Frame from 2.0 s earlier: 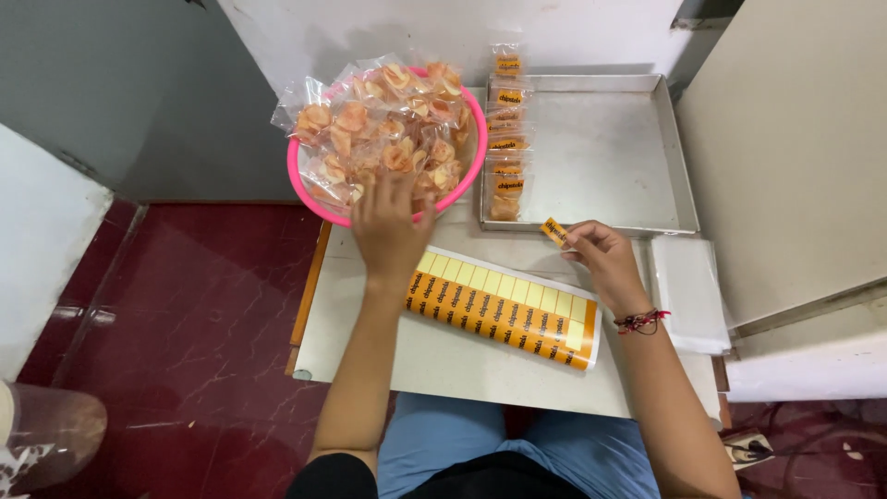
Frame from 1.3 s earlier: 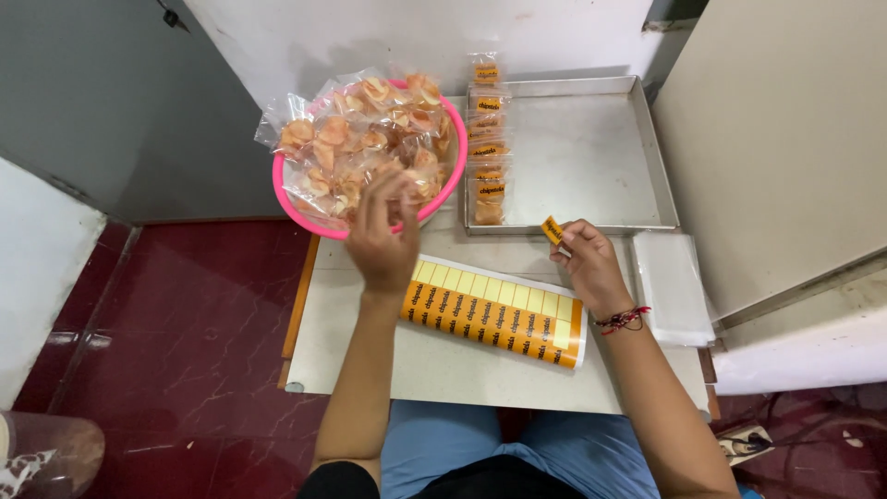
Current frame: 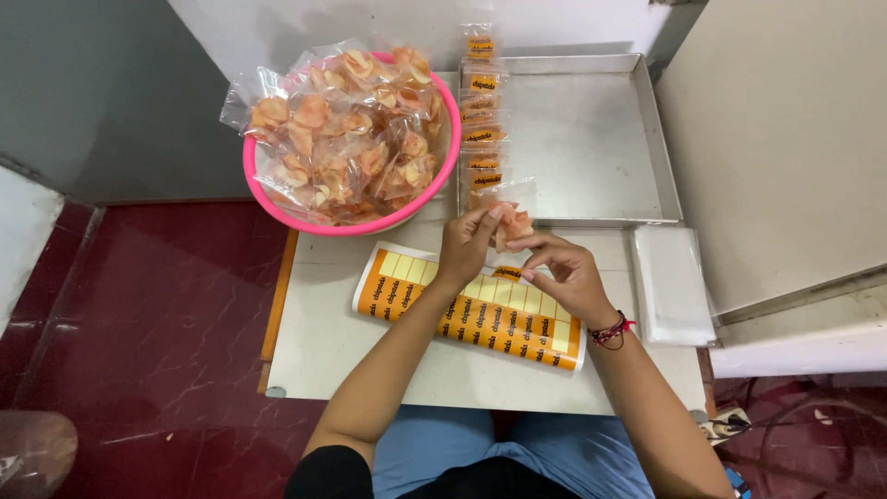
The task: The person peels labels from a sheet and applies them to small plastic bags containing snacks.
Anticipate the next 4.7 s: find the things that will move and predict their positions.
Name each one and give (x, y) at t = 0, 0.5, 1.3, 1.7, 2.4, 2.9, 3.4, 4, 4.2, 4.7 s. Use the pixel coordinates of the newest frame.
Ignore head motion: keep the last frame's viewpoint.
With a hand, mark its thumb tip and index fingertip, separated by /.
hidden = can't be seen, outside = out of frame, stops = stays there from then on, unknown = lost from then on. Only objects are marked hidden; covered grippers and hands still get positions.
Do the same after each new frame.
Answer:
orange chipsada label sticker: (507, 273) (505, 275) (554, 245) (555, 243) (547, 241) (539, 245) stops
small clear bag of chips: (509, 219) (510, 219) (510, 233) (507, 238) (521, 250) (524, 258) stops
left hand: (495, 205)/(510, 222) (519, 224)/(509, 213) (516, 229)/(513, 224) (518, 233)/(512, 231) (526, 239)/(523, 239) (530, 258)/(529, 239) (547, 259)/(538, 241) (539, 251)/(535, 240) (540, 253)/(536, 242) (533, 246)/(535, 237)
right hand: (520, 273)/(521, 275) (516, 277)/(518, 278) (566, 242)/(567, 249) (568, 241)/(570, 248) (562, 237)/(563, 245) (552, 240)/(555, 250) (548, 239)/(550, 248) stops

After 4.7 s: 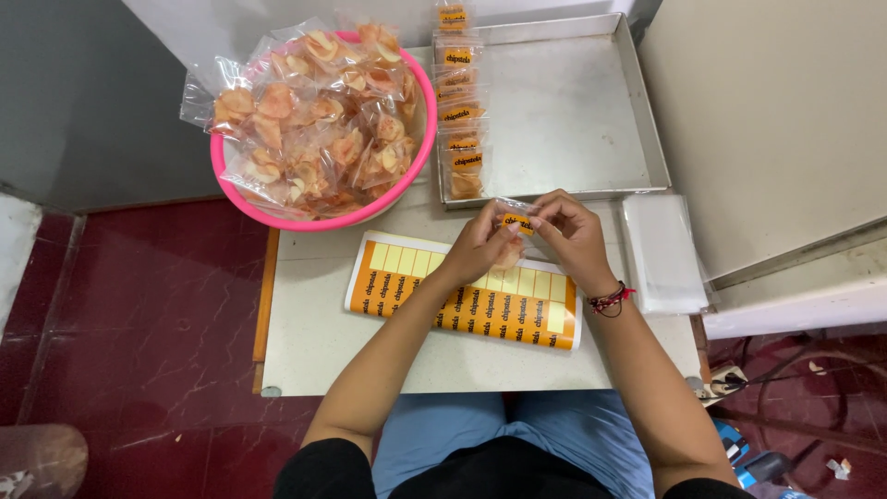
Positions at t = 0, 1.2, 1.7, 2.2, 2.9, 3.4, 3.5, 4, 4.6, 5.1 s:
left hand: (518, 225)/(521, 216) (515, 223)/(518, 214) (515, 224)/(519, 217) (504, 226)/(516, 215) (498, 230)/(518, 217) (508, 222)/(517, 220) (515, 224)/(515, 222) (511, 221)/(511, 225) (520, 229)/(513, 225) (513, 224)/(512, 224)

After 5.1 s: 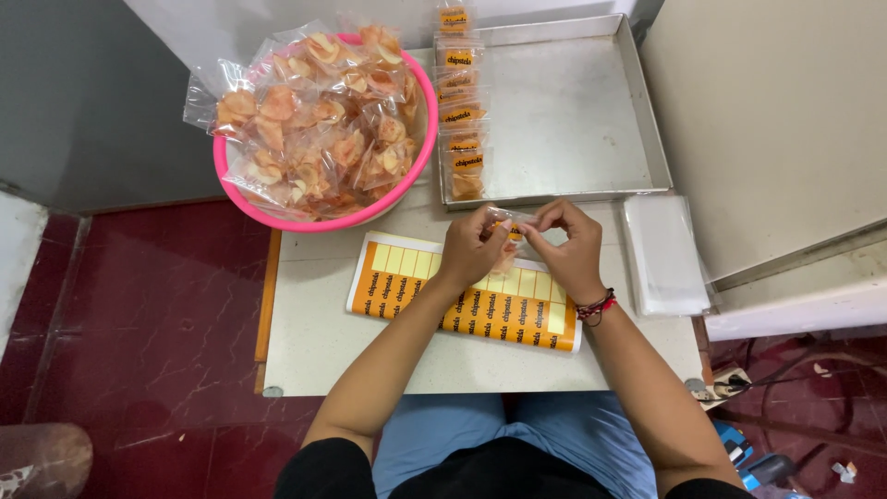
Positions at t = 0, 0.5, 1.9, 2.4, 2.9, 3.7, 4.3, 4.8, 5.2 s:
right hand: (521, 224)/(542, 231) (528, 220)/(552, 223) (527, 223)/(530, 223) (520, 222)/(526, 208) (527, 220)/(537, 230) (523, 219)/(528, 210) (524, 221)/(528, 228) (523, 220)/(521, 223) (526, 214)/(525, 208)

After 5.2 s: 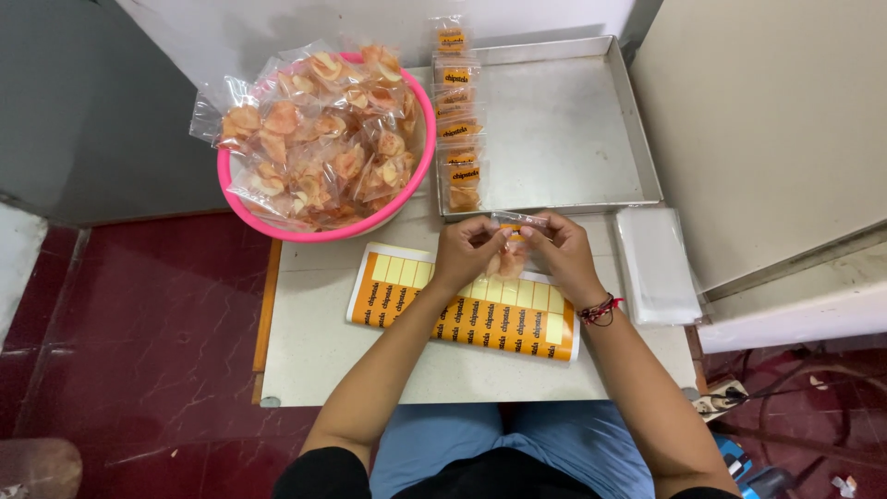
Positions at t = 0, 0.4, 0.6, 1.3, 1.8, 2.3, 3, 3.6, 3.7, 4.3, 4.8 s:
left hand: (509, 232)/(504, 238) (510, 233)/(505, 238) (510, 233)/(505, 235) (505, 226)/(504, 227) (507, 227)/(504, 225) (512, 232)/(504, 223) (513, 236)/(499, 225) (512, 237)/(499, 225) (507, 234)/(499, 225) (509, 238)/(500, 225) (502, 232)/(500, 211)

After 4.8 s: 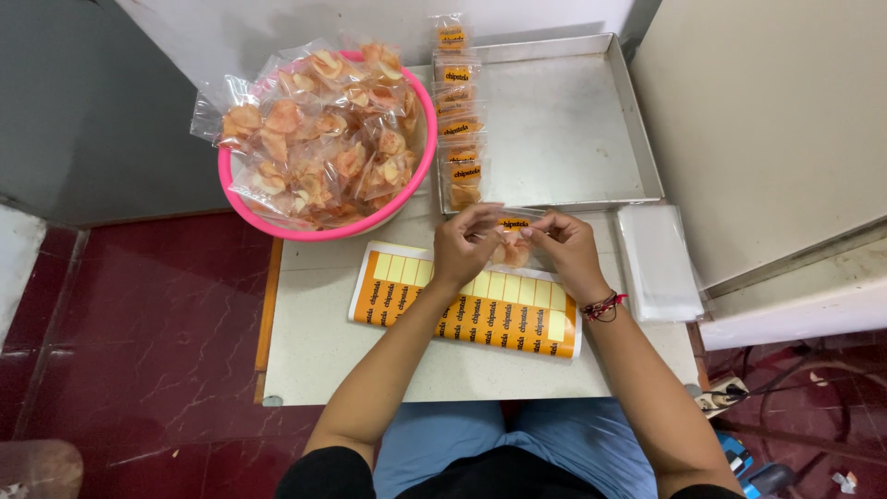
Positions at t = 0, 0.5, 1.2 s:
left hand: (504, 230)/(502, 209) (515, 234)/(508, 230) (513, 229)/(512, 227)

